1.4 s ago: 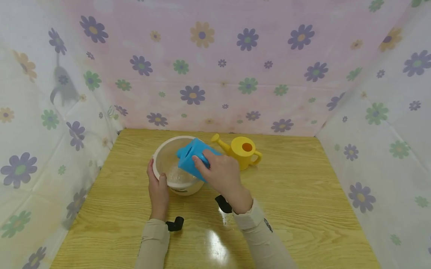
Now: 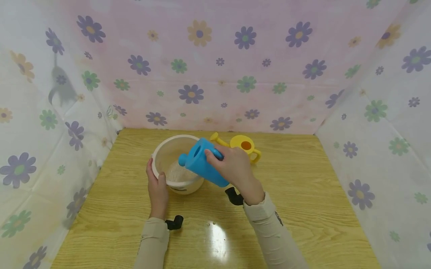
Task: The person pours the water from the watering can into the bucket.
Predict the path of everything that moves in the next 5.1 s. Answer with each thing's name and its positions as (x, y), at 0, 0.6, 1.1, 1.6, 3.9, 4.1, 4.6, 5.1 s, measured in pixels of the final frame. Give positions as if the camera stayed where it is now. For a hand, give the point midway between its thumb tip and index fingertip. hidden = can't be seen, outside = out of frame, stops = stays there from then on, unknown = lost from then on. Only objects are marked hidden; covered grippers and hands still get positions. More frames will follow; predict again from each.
blue watering can: (207, 162) (223, 163) (234, 163) (238, 167) hidden (244, 181) stops
right hand: (220, 159) (239, 162) (254, 165) (261, 168) unknown

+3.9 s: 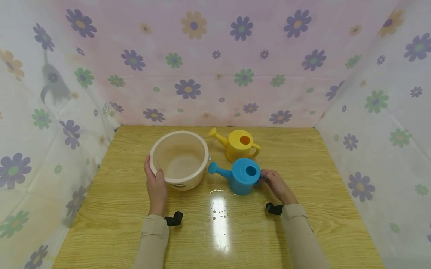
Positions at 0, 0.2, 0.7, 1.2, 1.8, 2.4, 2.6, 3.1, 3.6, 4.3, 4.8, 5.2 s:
yellow watering can: (239, 145) (239, 145) (239, 145) (239, 145) (239, 145) (237, 145) (236, 145) (234, 145) (245, 145) (250, 143) (242, 139) (213, 154)

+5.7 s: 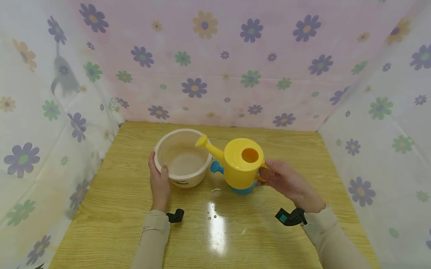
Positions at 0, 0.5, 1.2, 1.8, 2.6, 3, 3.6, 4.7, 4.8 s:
yellow watering can: (242, 162) (236, 173) (225, 184) (225, 184) (235, 177) stops
right hand: (276, 171) (266, 181) (254, 193) (245, 195) (256, 190) (257, 188) (259, 187) stops

